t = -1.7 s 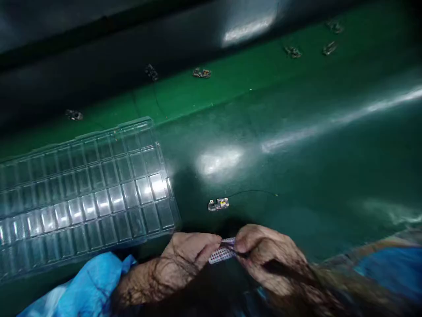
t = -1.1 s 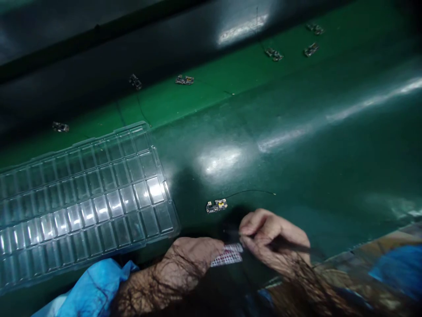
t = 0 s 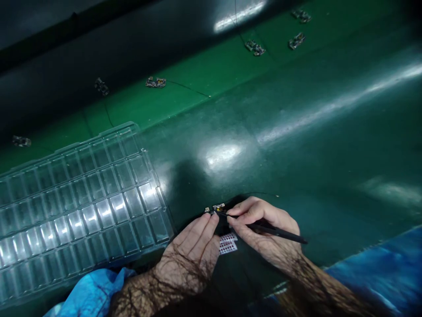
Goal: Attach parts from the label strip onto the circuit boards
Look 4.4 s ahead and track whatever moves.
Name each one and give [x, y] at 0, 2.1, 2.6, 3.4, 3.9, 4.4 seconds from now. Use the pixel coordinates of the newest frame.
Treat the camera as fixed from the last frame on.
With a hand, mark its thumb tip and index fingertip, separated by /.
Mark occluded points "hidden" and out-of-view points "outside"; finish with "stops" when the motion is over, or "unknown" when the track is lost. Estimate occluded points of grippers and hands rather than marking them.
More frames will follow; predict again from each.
black tweezers: [267, 228] [114, 105] [246, 202] [270, 280] [270, 280] [274, 230]
white label strip: [228, 244] hidden [227, 264] [226, 268] [226, 268] [235, 267]
small circuit board with wire: [156, 83] [96, 107] [211, 209] stops
right hand: [230, 218]/[242, 229] [105, 105]/[107, 109] [230, 235]/[216, 206] [243, 269]/[260, 291] [242, 270]/[261, 294] [238, 224]/[257, 237]

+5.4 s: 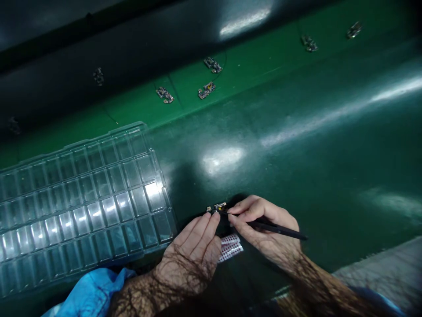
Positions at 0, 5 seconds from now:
black tweezers: [265, 225] [265, 296]
white label strip: [230, 247] [216, 276]
left hand: [215, 247]/[219, 238] [206, 271]/[208, 258]
right hand: [231, 215]/[242, 228] [233, 278]/[245, 302]

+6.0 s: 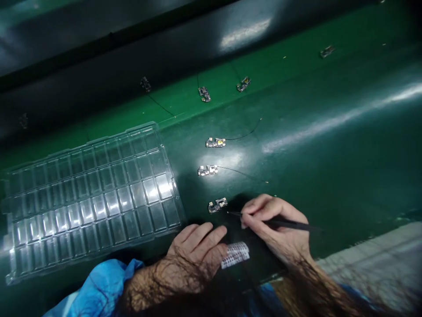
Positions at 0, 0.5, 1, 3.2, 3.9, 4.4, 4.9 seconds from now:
black tweezers: [276, 222] [263, 215] [262, 215] hidden [231, 171] [274, 254] [263, 267]
white label strip: [235, 254] [229, 238] [231, 238] hidden hidden [227, 247] [222, 247]
left hand: [221, 249]/[223, 245] [218, 233]/[219, 231] [218, 235]/[220, 231] unknown
right hand: [241, 218]/[257, 228] [231, 208]/[240, 216] [231, 208]/[238, 216] [147, 117]/[152, 121] [218, 159]/[217, 166] [266, 261]/[239, 232] [233, 260]/[243, 270]

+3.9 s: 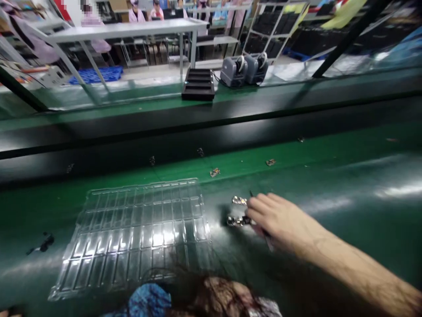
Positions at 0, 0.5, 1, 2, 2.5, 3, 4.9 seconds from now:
black tweezers: [261, 220] [308, 297] outside [309, 288] [301, 279] [301, 281] [164, 183]
white label strip: hidden [264, 298] [259, 296] [274, 302] [269, 291] [270, 291] hidden
small circuit board with wire: [215, 173] [215, 173] [215, 173] [215, 173] [215, 173] [215, 173] [157, 185]
right hand: [249, 209]/[249, 214] [303, 303]/[275, 274] [272, 315]/outside [277, 278]/[293, 287] [267, 265]/[280, 275] [267, 266]/[279, 275] [160, 188]/[159, 184]

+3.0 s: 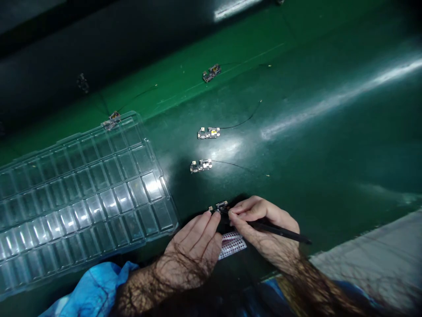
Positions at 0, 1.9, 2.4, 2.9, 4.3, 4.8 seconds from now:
black tweezers: [269, 227] [91, 145] [83, 142] [80, 93] [248, 164] [172, 115]
white label strip: [231, 245] hidden hidden [99, 173] [224, 240] hidden
small circuit board with wire: [200, 166] hidden hidden hidden [223, 177] [237, 189]
small circuit board with wire: [111, 120] [81, 150] [53, 149] [33, 152] [210, 211] [216, 193]
small circuit board with wire: [211, 73] [211, 73] [211, 73] [69, 114] [111, 111] [111, 111]
right hand: [231, 215]/[243, 225] [88, 154]/[83, 149] [59, 142]/[62, 145] [63, 102]/[72, 113] [220, 167]/[223, 164] [157, 114]/[152, 114]

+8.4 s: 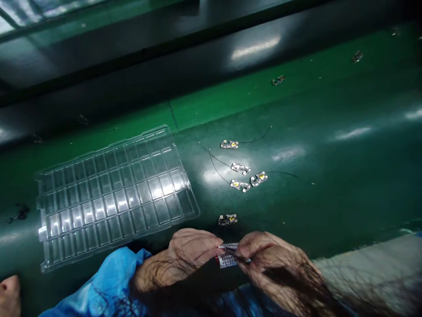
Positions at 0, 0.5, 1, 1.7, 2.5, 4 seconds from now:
black tweezers: hidden [267, 271] [271, 255] [276, 236] [274, 237] [199, 85]
white label strip: hidden hidden [239, 249] [237, 255] [238, 252] [203, 209]
small circuit board with wire: [228, 219] [228, 219] [228, 219] [228, 219] [228, 219] [175, 83]

